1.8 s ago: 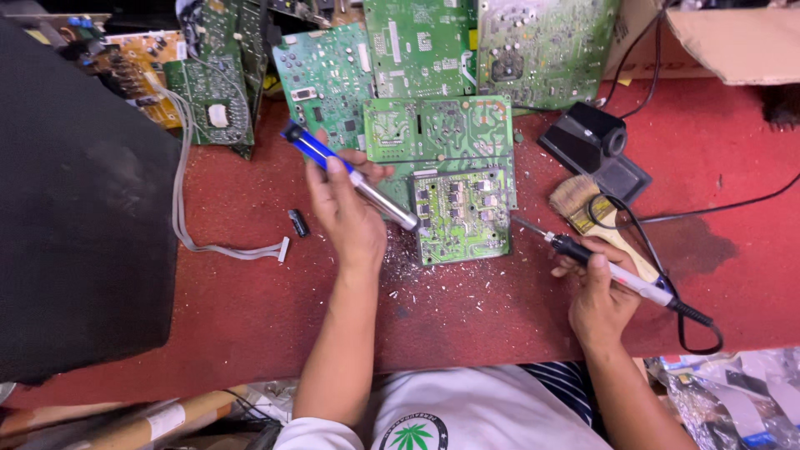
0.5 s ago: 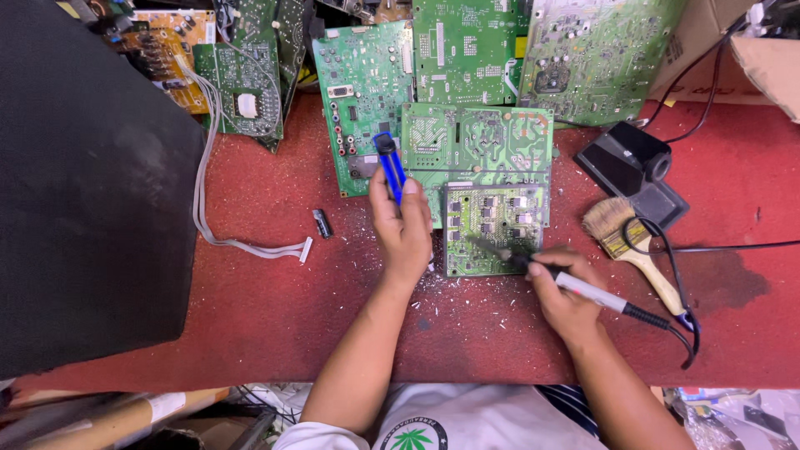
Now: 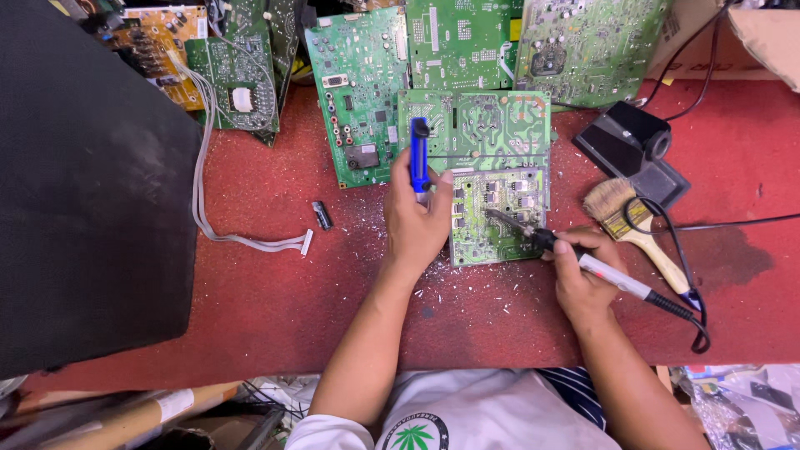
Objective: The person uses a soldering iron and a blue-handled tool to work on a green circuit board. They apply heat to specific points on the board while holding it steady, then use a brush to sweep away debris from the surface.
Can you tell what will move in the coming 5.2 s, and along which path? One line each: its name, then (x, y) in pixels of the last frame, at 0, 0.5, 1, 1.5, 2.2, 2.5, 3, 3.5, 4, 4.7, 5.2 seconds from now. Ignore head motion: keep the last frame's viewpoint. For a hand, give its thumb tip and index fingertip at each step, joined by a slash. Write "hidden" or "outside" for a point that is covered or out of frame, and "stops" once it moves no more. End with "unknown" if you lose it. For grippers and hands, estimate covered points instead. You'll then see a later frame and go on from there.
blue and silver desoldering pump: (420, 167) (383, 173) (398, 175) (414, 180) (410, 178) (399, 179) (420, 176) (500, 203) (499, 207) (499, 207) (452, 192)
white and black soldering iron: (582, 260) (568, 256) (563, 254) (655, 237) (712, 161) stops
paintbrush with cream handle and blue tip: (640, 238) (640, 238) (640, 238) (640, 238) (640, 238) (651, 233) (636, 257) (660, 211) (651, 211) (635, 237) (578, 224)
left hand: (445, 177)/(420, 147) (389, 170)/(365, 144) (405, 173)/(382, 149) (425, 181)/(401, 158) (417, 174)/(391, 148) (400, 173)/(377, 148) (446, 179)/(435, 166) (517, 274)/(498, 168) (504, 271)/(493, 168) (508, 271)/(489, 166) (463, 243)/(441, 146)
right hand: (561, 243)/(563, 240) (538, 240)/(549, 232) (529, 239)/(542, 230) (636, 214)/(634, 226) (676, 166)/(672, 174) (651, 270)/(676, 256) (678, 264)/(705, 266) (672, 210)/(666, 206) (667, 223)/(666, 217) (657, 236)/(652, 238) (611, 222)/(602, 225)

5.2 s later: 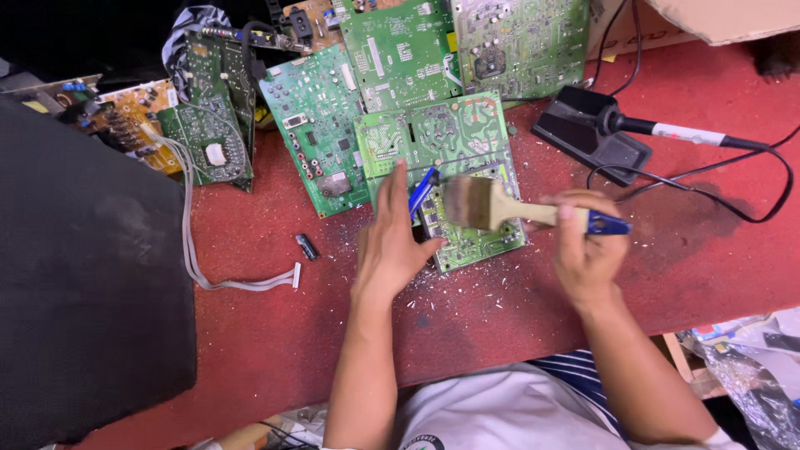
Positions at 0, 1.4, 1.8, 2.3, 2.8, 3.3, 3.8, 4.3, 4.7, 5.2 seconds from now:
blue and silver desoldering pump: (416, 202) (420, 201) (420, 202) (421, 203) (362, 197) (415, 143) (421, 147) (432, 147) stops
white and black soldering iron: (656, 129) (656, 129) (656, 129) (656, 129) (656, 129) (762, 143) (614, 176) (610, 176) (609, 176) (603, 181)
paintbrush with cream handle and blue tip: (525, 210) (567, 236) (574, 255) (655, 238) (648, 237) stops
left hand: (438, 249)/(396, 163) (447, 247)/(401, 165) (443, 247)/(404, 167) (442, 246)/(409, 172) (365, 186)/(350, 160) (410, 136)/(386, 111) (418, 140)/(401, 121) (429, 139)/(418, 122) (440, 142)/(427, 124) (444, 145)/(429, 126)
right hand: (565, 201)/(559, 207) (613, 229)/(610, 230) (614, 236)/(607, 238) (717, 229)/(760, 216) (656, 145)/(666, 146) outside/(765, 145) (618, 166)/(617, 168) (612, 166)/(608, 170) (611, 166)/(609, 169) (595, 173)/(599, 177)

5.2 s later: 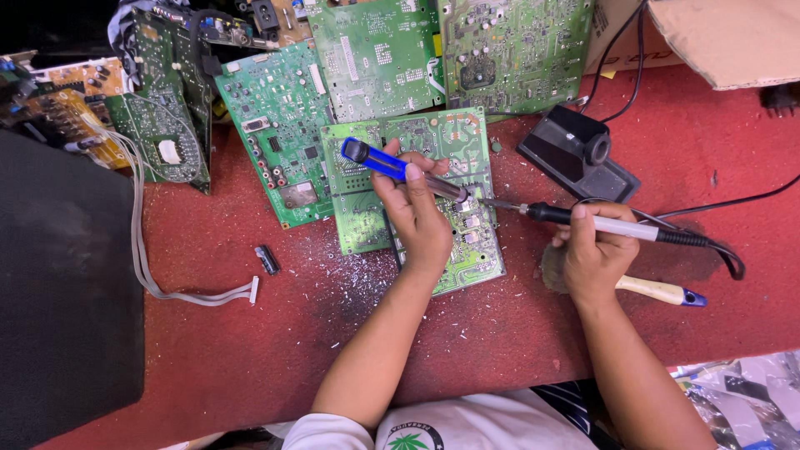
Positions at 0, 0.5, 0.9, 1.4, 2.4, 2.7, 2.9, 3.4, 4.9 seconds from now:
white and black soldering iron: (582, 220) (577, 216) (574, 202) (578, 196) (585, 204) (585, 204) (585, 205) stops
right hand: (577, 205)/(581, 209) (572, 202)/(577, 210) (564, 188)/(570, 193) (562, 182)/(567, 191) (584, 188)/(581, 196) (582, 188)/(580, 195) (581, 188)/(581, 194) (579, 196)/(583, 200) (577, 196)/(581, 192)

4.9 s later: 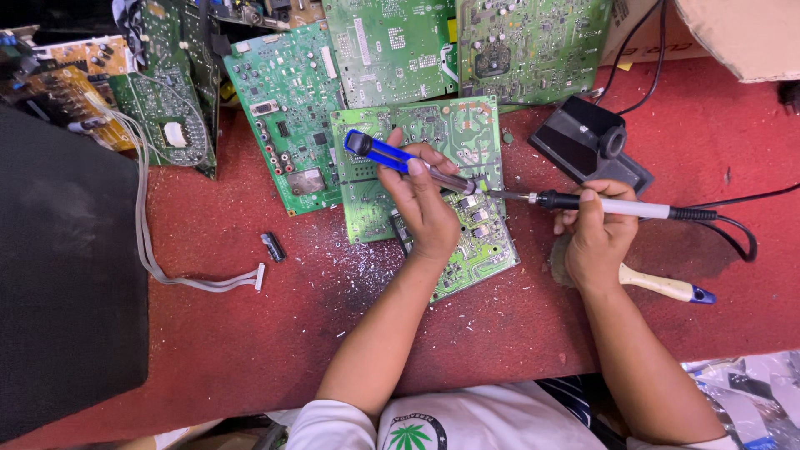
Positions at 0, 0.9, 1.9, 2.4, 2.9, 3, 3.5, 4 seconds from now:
blue and silver desoldering pump: (411, 165) (489, 181) (289, 191) (405, 176) (441, 180) (435, 176) (425, 173) (427, 175)
white and black soldering iron: (595, 204) (629, 199) (623, 202) (617, 209) (613, 206) (611, 206) (603, 206) (601, 207)
left hand: (412, 164)/(399, 134) (505, 191)/(509, 164) (265, 184)/(251, 153) (404, 168)/(410, 148) (443, 180)/(451, 154) (431, 180)/(438, 149) (423, 178)/(420, 142) (433, 175)/(423, 144)
right hand: (589, 189)/(593, 185) (630, 183)/(629, 192) (621, 184)/(621, 194) (615, 188)/(612, 202) (610, 189)/(606, 197) (609, 187)/(604, 194) (600, 190)/(594, 194) (598, 190)/(592, 193)

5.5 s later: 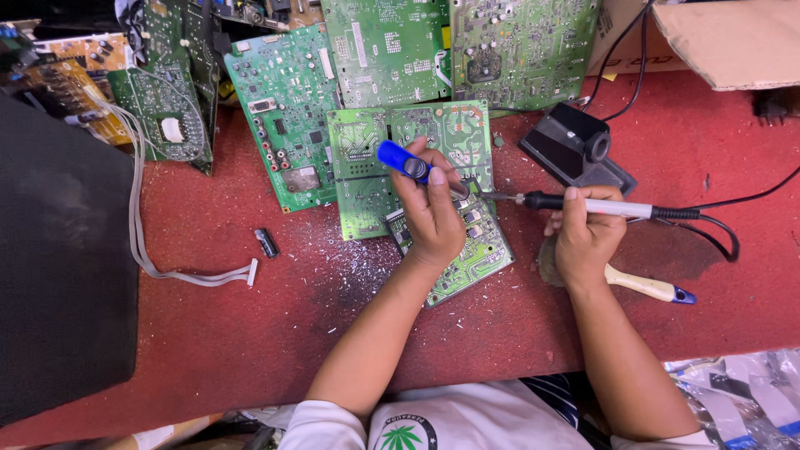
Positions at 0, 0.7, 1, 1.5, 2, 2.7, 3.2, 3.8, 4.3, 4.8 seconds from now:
blue and silver desoldering pump: (428, 172) (424, 171) (419, 170) (421, 168) (491, 178) (379, 181) (418, 166) (428, 164) stops
left hand: (434, 174)/(426, 144) (433, 171)/(423, 141) (425, 170)/(415, 140) (425, 167)/(417, 139) (501, 182)/(495, 146) (353, 169)/(405, 181) (403, 157)/(412, 129) (416, 159)/(428, 133) stops
right hand: (572, 191)/(575, 197) (568, 195)/(570, 203) (567, 194)/(569, 204) (568, 194)/(570, 202) (594, 186)/(591, 192) (593, 187)/(589, 194) (582, 186)/(579, 192) (581, 187)/(579, 192) (575, 187)/(575, 193) (565, 178)/(569, 185)

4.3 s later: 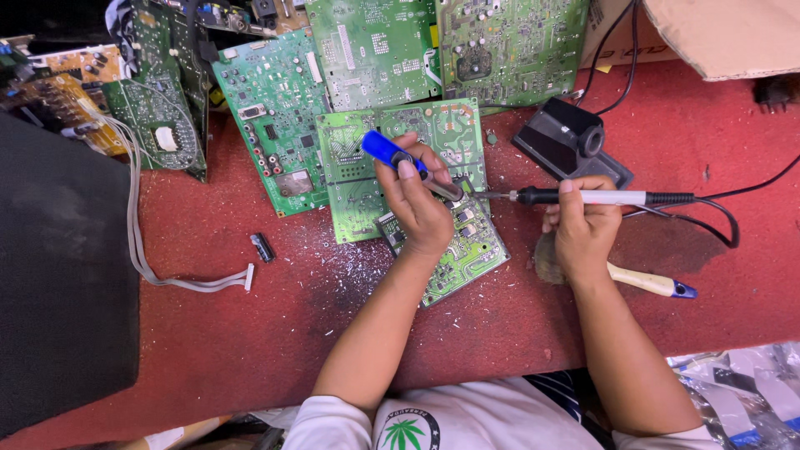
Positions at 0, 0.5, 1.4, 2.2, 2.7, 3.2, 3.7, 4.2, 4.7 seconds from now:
blue and silver desoldering pump: (414, 167) (411, 165) (411, 164) (462, 171) (408, 153) (334, 162) (396, 166) (413, 167) (415, 166)
white and black soldering iron: (580, 196) (573, 188) (571, 185) (607, 181) (605, 186) (588, 186) (583, 186) (579, 189) (575, 192)
left hand: (403, 165)/(415, 137) (401, 163)/(411, 136) (401, 162)/(409, 134) (482, 175)/(479, 152) (422, 158)/(416, 121) (313, 149)/(317, 118) (382, 156)/(390, 131) (401, 162)/(409, 136) (402, 165)/(409, 138)
right hand: (567, 183)/(568, 189) (556, 174)/(560, 180) (555, 171)/(557, 178) (599, 162)/(600, 177) (596, 168)/(590, 177) (580, 171)/(575, 180) (576, 170)/(568, 180) (568, 174)/(566, 183) (559, 178)/(562, 185)

